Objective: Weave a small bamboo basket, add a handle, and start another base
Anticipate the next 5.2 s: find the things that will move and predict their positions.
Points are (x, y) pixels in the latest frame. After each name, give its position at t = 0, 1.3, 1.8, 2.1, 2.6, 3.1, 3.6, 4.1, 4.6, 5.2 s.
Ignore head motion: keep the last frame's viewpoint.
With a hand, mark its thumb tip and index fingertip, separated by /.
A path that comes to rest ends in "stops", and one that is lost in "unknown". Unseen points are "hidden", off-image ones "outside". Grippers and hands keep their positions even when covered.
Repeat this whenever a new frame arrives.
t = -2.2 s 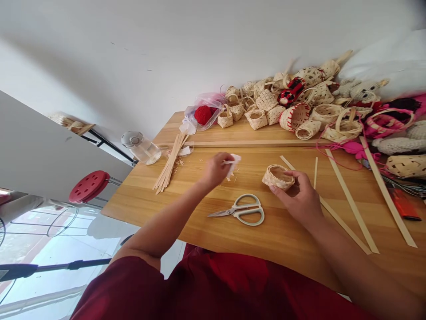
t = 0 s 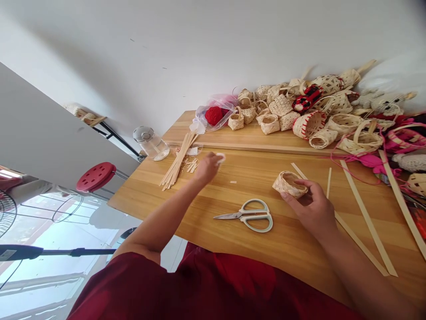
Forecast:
crumpled white tissue: (220, 158) (175, 198) (190, 161) (196, 173) (194, 163) (194, 152) (208, 154) (199, 149) stops
left hand: (217, 164)/(223, 160) (164, 203)/(176, 202) (186, 166)/(193, 165) (191, 179)/(194, 177) (189, 169)/(197, 166) (191, 161)/(197, 161) (201, 161)/(211, 156) (199, 155)/(202, 155) (219, 172)/(213, 179) (231, 185)/(232, 186)
right hand: (283, 192)/(295, 183) (281, 193)/(295, 182) (282, 192)/(296, 183) (283, 192)/(296, 183) (282, 193)/(296, 184) (283, 192)/(295, 185) (283, 191)/(294, 184) (283, 190)/(294, 185) (280, 195)/(297, 178) (275, 199)/(295, 176)

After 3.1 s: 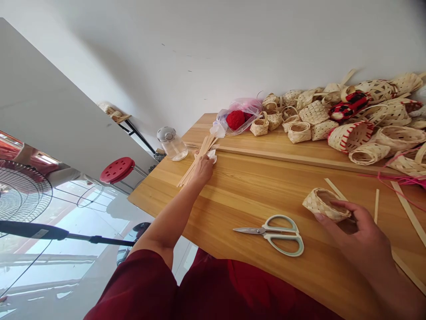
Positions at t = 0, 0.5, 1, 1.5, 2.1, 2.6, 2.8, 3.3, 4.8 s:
small woven bamboo basket: (326, 205) (326, 205) (325, 205) (324, 205) (318, 207) (318, 205) (319, 205) (320, 209) (322, 174)
crumpled white tissue: (212, 156) (227, 159) (218, 153) stops
left hand: (209, 165)/(215, 166) (219, 166)/(230, 162) (218, 160)/(221, 159) (240, 180)/(232, 186) (254, 196)/(255, 196) (262, 209)/(260, 212) (262, 209)/(261, 212) (260, 207)/(259, 210) (266, 190)/(289, 194)
right hand: (318, 212)/(332, 205) (318, 211)/(331, 204) (318, 210)/(331, 205) (314, 215)/(337, 198) (308, 219)/(335, 195) (304, 213)/(332, 195) (302, 212)/(329, 196) (304, 211)/(330, 201) (319, 176)/(323, 173)

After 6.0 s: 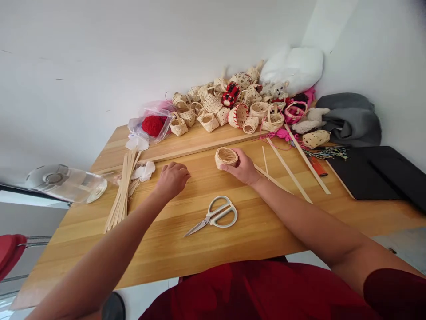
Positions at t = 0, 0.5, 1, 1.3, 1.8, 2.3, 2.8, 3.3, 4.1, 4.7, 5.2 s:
small woven bamboo basket: (226, 158) (213, 165) (214, 163) (212, 164) (212, 165) (210, 162) (210, 169) (208, 172) (210, 170) (214, 169) (214, 168)
left hand: (192, 175)/(193, 177) (206, 162)/(210, 157) (207, 163)/(207, 155) (204, 163)/(205, 155) (204, 163)/(206, 156) (214, 171)/(203, 153) (200, 159)/(200, 152) (198, 160)/(200, 155) (217, 181)/(213, 158) (217, 181)/(211, 155) (215, 176)/(211, 159)
right hand: (221, 166)/(228, 152) (212, 177)/(211, 154) (212, 167)/(212, 154) (211, 169)/(212, 155) (209, 170)/(210, 155) (218, 156)/(212, 156) (215, 159)/(214, 164) (210, 168)/(208, 161) (214, 164)/(208, 156) (208, 184)/(211, 154) (208, 178)/(212, 156)

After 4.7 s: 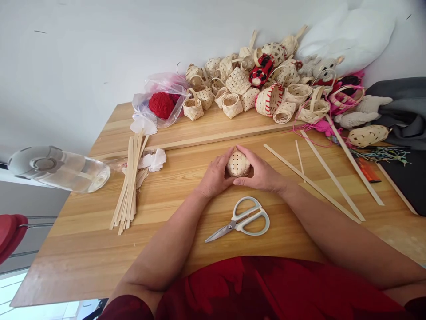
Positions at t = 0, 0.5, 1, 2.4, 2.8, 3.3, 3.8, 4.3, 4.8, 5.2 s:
left hand: (240, 178)/(234, 147) (237, 172)/(234, 151) (237, 175)/(231, 148) (244, 179)/(233, 147) (241, 169)/(234, 149) (244, 178)/(225, 140) (232, 158)/(224, 145) (253, 182)/(239, 143) (250, 180)/(234, 141) (251, 179)/(233, 141)
right hand: (232, 182)/(235, 145) (232, 174)/(236, 148) (232, 177)/(234, 146) (237, 173)/(236, 145) (237, 167)/(235, 147) (240, 165)/(238, 144) (247, 152)/(241, 147) (244, 153)/(245, 154) (252, 143)/(249, 149) (252, 145)/(254, 151)

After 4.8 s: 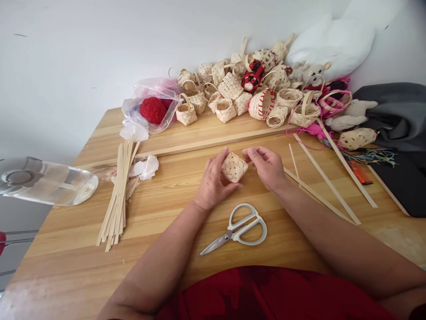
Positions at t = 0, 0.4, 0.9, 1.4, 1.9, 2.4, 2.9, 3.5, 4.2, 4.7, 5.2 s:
small woven bamboo basket: (234, 167) (233, 166) (227, 165) (227, 166) (227, 166) (232, 173) (231, 174) (231, 172) (234, 176) (228, 171) (230, 169)
left hand: (246, 187)/(228, 148) (246, 186)/(226, 147) (229, 167)/(212, 146) (210, 156)/(212, 154) (219, 159)/(221, 154) (221, 161)/(227, 160) (219, 161)/(227, 160) (209, 157)/(222, 159) (223, 161)/(226, 156) (211, 157)/(219, 153) (222, 163)/(225, 152)
right hand: (246, 149)/(243, 155) (246, 152)/(249, 157) (245, 152)/(240, 156) (244, 156)/(239, 154) (234, 168)/(227, 152) (238, 157)/(234, 154) (239, 161)/(229, 157) (226, 185)/(229, 152) (250, 150)/(237, 156) (237, 165)/(230, 155) (230, 175)/(227, 154)

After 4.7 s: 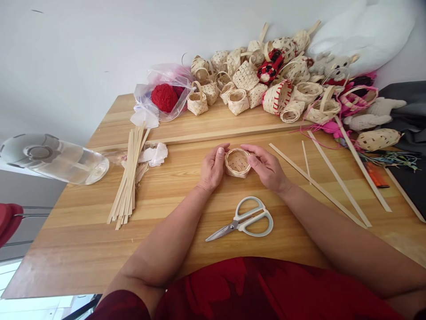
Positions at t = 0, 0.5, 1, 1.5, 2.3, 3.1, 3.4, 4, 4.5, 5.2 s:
long flat bamboo strip: (339, 179) (339, 179) (339, 179) (339, 179) (339, 179) (340, 178) (339, 180) (399, 262) (359, 146) (309, 153)
long narrow bamboo strip: (317, 185) (317, 185) (317, 185) (317, 185) (317, 185) (317, 185) (317, 185) (317, 185) (317, 185) (323, 175)
left hand: (222, 147)/(229, 144) (233, 154)/(236, 144) (231, 154)/(235, 146) (220, 152)/(223, 136) (228, 154)/(232, 145) (224, 152)/(226, 151) (223, 153)/(225, 151) (222, 153)/(225, 151) (219, 147)/(226, 149) (220, 147)/(227, 150)
right hand: (248, 156)/(241, 147) (240, 166)/(238, 145) (238, 168)/(236, 146) (242, 168)/(246, 138) (242, 165)/(238, 144) (350, 189)/(352, 191) (363, 203)/(365, 207) (418, 290)/(423, 294) (325, 198)/(327, 200) (318, 173)/(318, 174)

